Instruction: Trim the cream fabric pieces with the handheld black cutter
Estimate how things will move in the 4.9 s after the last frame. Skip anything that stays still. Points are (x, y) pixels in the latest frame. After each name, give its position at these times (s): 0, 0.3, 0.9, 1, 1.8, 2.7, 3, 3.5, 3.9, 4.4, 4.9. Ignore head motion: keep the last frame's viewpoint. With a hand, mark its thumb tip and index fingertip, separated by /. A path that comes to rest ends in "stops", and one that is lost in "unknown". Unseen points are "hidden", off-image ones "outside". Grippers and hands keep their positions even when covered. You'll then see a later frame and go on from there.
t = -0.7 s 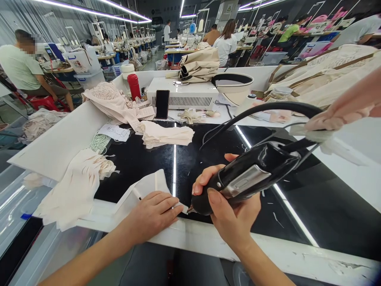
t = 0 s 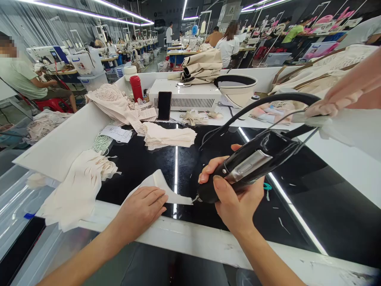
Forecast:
black handheld cutter: (249, 165) (248, 164) (249, 164) (249, 164) (226, 158) (225, 160) (235, 166) (234, 166) (250, 170) (254, 171) (250, 168)
left hand: (165, 206)/(168, 197) (180, 214)/(184, 208) (175, 208)/(179, 201) (174, 208)/(179, 201) (175, 208)/(180, 203) stops
right hand: (212, 172)/(230, 154) (213, 171)/(229, 153) (212, 171)/(229, 154) (212, 171)/(232, 150) (194, 162)/(210, 153) (193, 165)/(212, 156) (199, 172)/(219, 150) (200, 174)/(219, 152) (212, 176)/(234, 152) stops

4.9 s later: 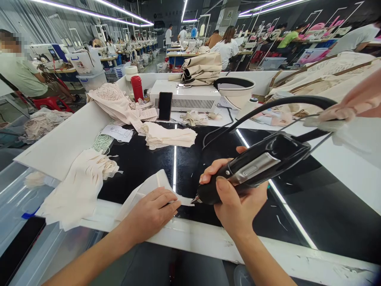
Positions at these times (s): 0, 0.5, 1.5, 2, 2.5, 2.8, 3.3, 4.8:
black handheld cutter: (254, 167) (256, 167) (234, 162) (261, 173) (259, 174) (253, 168) (248, 169) (245, 162)
cream fabric piece: (151, 191) (151, 190) (150, 192) (151, 192) (150, 192) (150, 191) (150, 192) (159, 188)
left hand: (176, 207)/(181, 205) (176, 202)/(181, 203) (177, 205)/(183, 204) (173, 205)/(181, 204) (172, 204)/(185, 204) (173, 205)/(185, 205) (173, 205)/(186, 204) (165, 198)/(174, 196)
right hand: (216, 173)/(238, 151) (215, 170)/(240, 155) (201, 165)/(220, 157) (219, 179)/(242, 154) (220, 178)/(242, 155) (214, 172)/(235, 157) (212, 172)/(233, 157) (210, 165)/(231, 158)

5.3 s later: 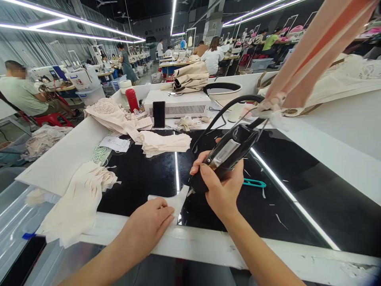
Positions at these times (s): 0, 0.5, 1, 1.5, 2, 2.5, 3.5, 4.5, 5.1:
black handheld cutter: (224, 156) (221, 159) (216, 158) (216, 163) (218, 172) (220, 170) (230, 166) (238, 174) (193, 146)
left hand: (169, 214)/(173, 217) (175, 211)/(184, 198) (173, 213)/(176, 204) (175, 215)/(180, 204) (175, 220)/(185, 200) (177, 222)/(185, 202) (146, 207)/(164, 209) (160, 195)/(165, 194) (162, 197)/(168, 194)
right hand: (197, 162)/(213, 158) (195, 164)/(210, 154) (191, 166)/(206, 155) (188, 173)/(201, 159) (188, 179)/(205, 172) (189, 180)/(204, 169) (198, 174)/(215, 149) (203, 181)/(220, 157) (172, 155)/(186, 142)

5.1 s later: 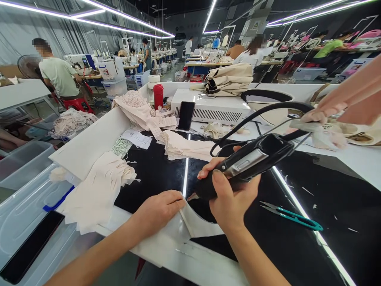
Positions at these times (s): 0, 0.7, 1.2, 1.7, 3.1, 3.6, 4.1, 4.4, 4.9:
black handheld cutter: (244, 164) (238, 166) (242, 171) (247, 180) (241, 177) (291, 196) (300, 204) (291, 205) (291, 205)
cream fabric piece: (182, 222) (182, 223) (181, 225) (194, 227) (181, 223) (181, 216) (175, 216) stops
left hand: (180, 207)/(186, 205) (179, 206)/(185, 204) (180, 206)/(186, 204) (188, 210)/(193, 212) (183, 220)/(191, 218) (195, 224)/(201, 220) (193, 232)/(200, 229) (192, 232)/(201, 230) (188, 232)/(201, 230)
right hand: (211, 167)/(232, 156) (206, 167)/(223, 162) (209, 172)/(228, 165) (228, 178)/(242, 173) (214, 181)/(239, 179) (252, 203)/(284, 183) (265, 212)/(298, 187) (255, 212)/(282, 185) (256, 211)/(285, 185)

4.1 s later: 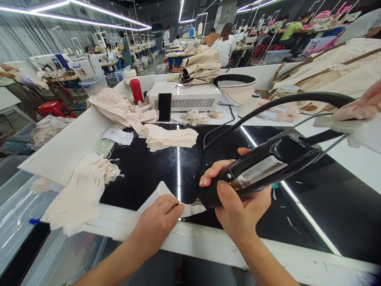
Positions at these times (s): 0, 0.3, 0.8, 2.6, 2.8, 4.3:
black handheld cutter: (258, 169) (251, 172) (253, 173) (272, 131) stops
cream fabric piece: (161, 201) (161, 201) (161, 201) (173, 193) (173, 164) (171, 137)
left hand: (178, 211)/(184, 208) (178, 212)/(185, 208) (174, 212)/(185, 208) (178, 173)/(179, 175) (172, 138)/(174, 136) (101, 159)/(97, 165)
right hand: (218, 177)/(241, 152) (210, 179)/(231, 153) (211, 178)/(233, 153) unknown

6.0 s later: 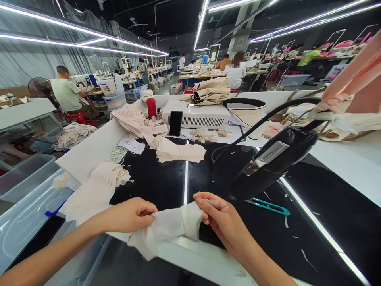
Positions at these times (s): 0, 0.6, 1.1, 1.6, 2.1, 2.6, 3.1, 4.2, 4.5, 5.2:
black handheld cutter: (273, 160) (273, 160) (273, 160) (269, 174) (265, 188) (247, 195) (245, 196) (242, 197) (243, 196) (248, 192)
cream fabric piece: (168, 225) (160, 197) (161, 194) (167, 199) (167, 197) (169, 197) (169, 197) (168, 197) stops
left hand: (153, 223)/(156, 230) (135, 183)/(142, 186) (172, 203)/(179, 200) (184, 219)/(188, 212) (193, 225)/(192, 231) (192, 225)/(193, 231) (196, 223)/(195, 226) (189, 230)/(195, 227) (190, 229)/(193, 224) (189, 229)/(192, 225)
right hand: (193, 194)/(190, 198) (190, 179)/(182, 177) (206, 210)/(191, 205) unknown

